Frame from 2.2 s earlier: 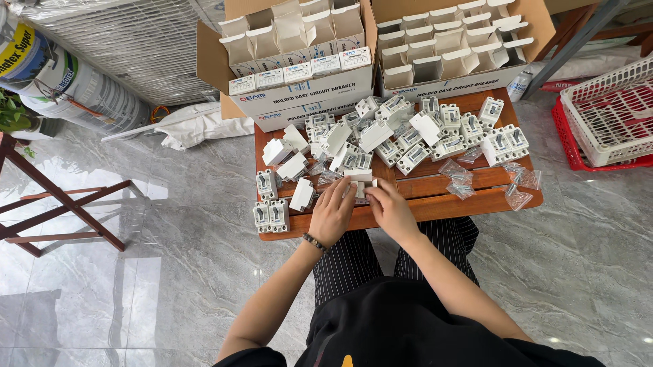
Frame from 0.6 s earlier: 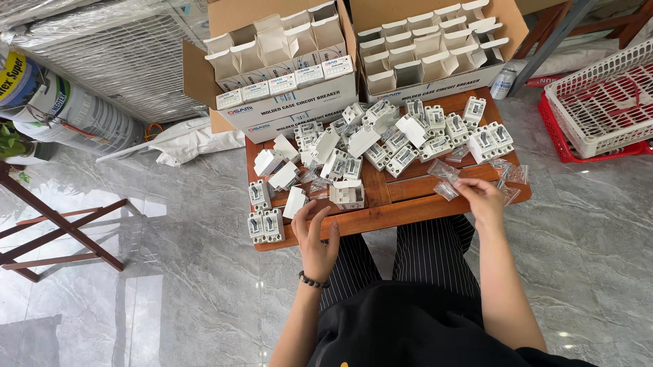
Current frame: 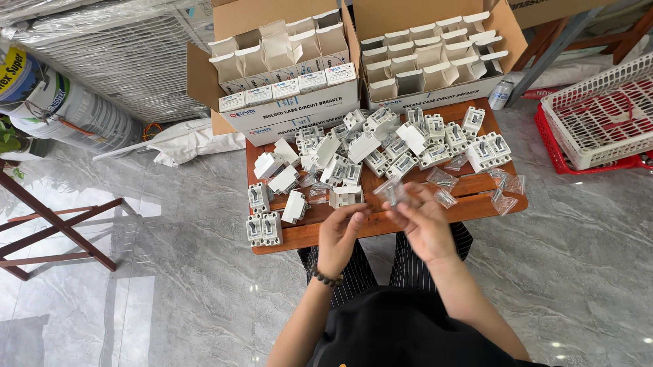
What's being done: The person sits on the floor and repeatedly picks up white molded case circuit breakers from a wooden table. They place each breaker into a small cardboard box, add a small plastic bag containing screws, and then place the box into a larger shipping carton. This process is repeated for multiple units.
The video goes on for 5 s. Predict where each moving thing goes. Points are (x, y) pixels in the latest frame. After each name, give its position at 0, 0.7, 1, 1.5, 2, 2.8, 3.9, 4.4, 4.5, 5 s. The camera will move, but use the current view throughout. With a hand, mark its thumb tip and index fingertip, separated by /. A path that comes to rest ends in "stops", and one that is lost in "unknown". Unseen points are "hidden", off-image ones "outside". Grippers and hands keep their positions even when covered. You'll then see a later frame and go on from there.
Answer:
small clear bag of screws: (391, 192) (372, 204) (365, 203) (362, 205) (376, 210) (382, 209) (371, 206) (367, 209) (368, 214) (344, 206)
left hand: (359, 212)/(366, 205) (370, 210)/(366, 210) (361, 203)/(359, 205) (353, 204)/(353, 197) (371, 220)/(377, 225) (372, 216)/(371, 210) (363, 210)/(358, 211) (363, 221)/(366, 210) (360, 223)/(366, 214) (348, 204)/(345, 202)
right hand: (402, 206)/(407, 189) (372, 214)/(376, 213) (374, 214)/(373, 204) (381, 212)/(382, 206) (392, 204)/(384, 202) (376, 213)/(379, 195) (378, 206)/(381, 201) (369, 211)/(367, 210) (372, 213)/(369, 212) (365, 211)/(369, 192)

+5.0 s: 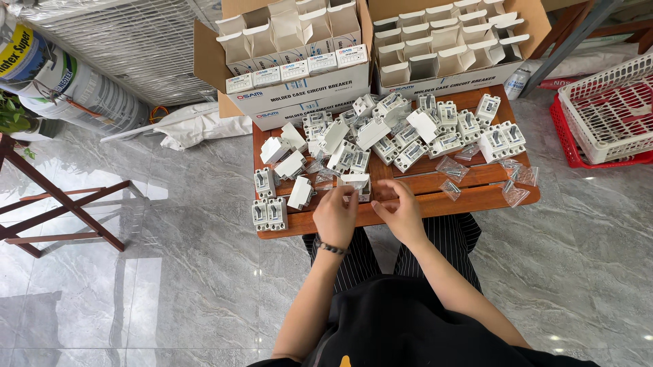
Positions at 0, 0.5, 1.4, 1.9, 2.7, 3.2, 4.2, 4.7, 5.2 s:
left hand: (355, 192)/(352, 190) (367, 202)/(364, 192) (345, 186)/(343, 183) (348, 194)/(355, 182) stops
right hand: (373, 200)/(378, 181) (370, 198)/(370, 180) (363, 189)/(359, 183) (365, 189)/(366, 183) (366, 190)/(364, 180) (365, 190)/(361, 189) stops

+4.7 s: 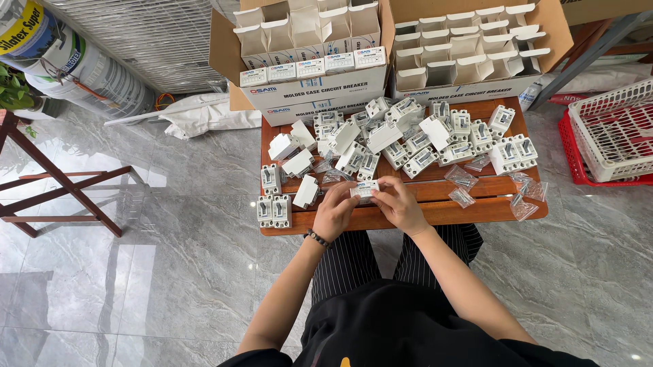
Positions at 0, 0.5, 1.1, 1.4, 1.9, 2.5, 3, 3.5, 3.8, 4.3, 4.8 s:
small white cardboard box: (364, 191) (366, 188) (366, 190) (364, 189) (363, 188) (364, 188) (250, 40) (251, 39) (250, 40) (252, 43) (261, 58)
left hand: (355, 199)/(358, 199) (358, 197)/(360, 195) (359, 193)/(361, 181) (358, 196)/(361, 188) (350, 191)/(349, 195) (358, 198)/(364, 178) (242, 57)/(242, 20) (237, 50)/(247, 23) (235, 35)/(247, 20) (237, 37)/(250, 22) (244, 70)/(267, 61)
right hand: (371, 197)/(370, 192) (370, 192)/(371, 189) (366, 187)/(370, 175) (369, 186)/(370, 170) (362, 187)/(368, 174) (375, 190)/(382, 175) (382, 219)/(378, 212) (388, 216)/(383, 212) stops

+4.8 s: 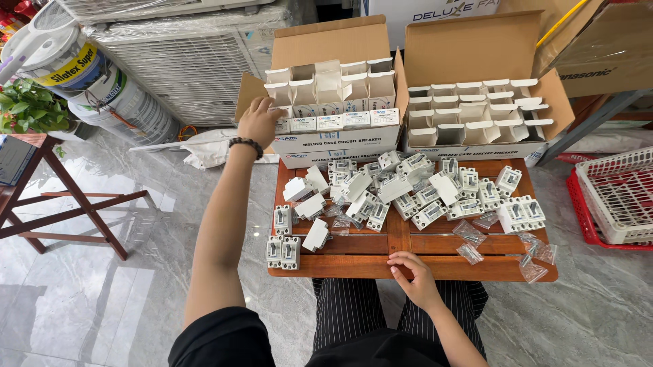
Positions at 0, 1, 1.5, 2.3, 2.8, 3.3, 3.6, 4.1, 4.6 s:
small white cardboard box: (382, 91) (385, 64) (404, 234) (406, 242) stops
white circuit breaker: (428, 214) (428, 214) (428, 214) (428, 214) (425, 215) (442, 220) (427, 242) (400, 255) (400, 258)
left hand: (264, 121)/(286, 115) (383, 79)/(385, 76) (392, 241)/(397, 240) (391, 253)/(399, 250) (369, 260)/(377, 253) (379, 264)/(386, 256) (414, 270)/(402, 239) (388, 269)/(383, 237) (384, 266)/(380, 234)
right hand: (392, 268)/(386, 264) (391, 268)/(385, 265) (399, 266)/(407, 256) (403, 251)/(415, 238) (429, 213)/(439, 206) (452, 217)/(458, 216) (441, 247)/(442, 241) (407, 271)/(424, 240) (406, 275)/(422, 252)

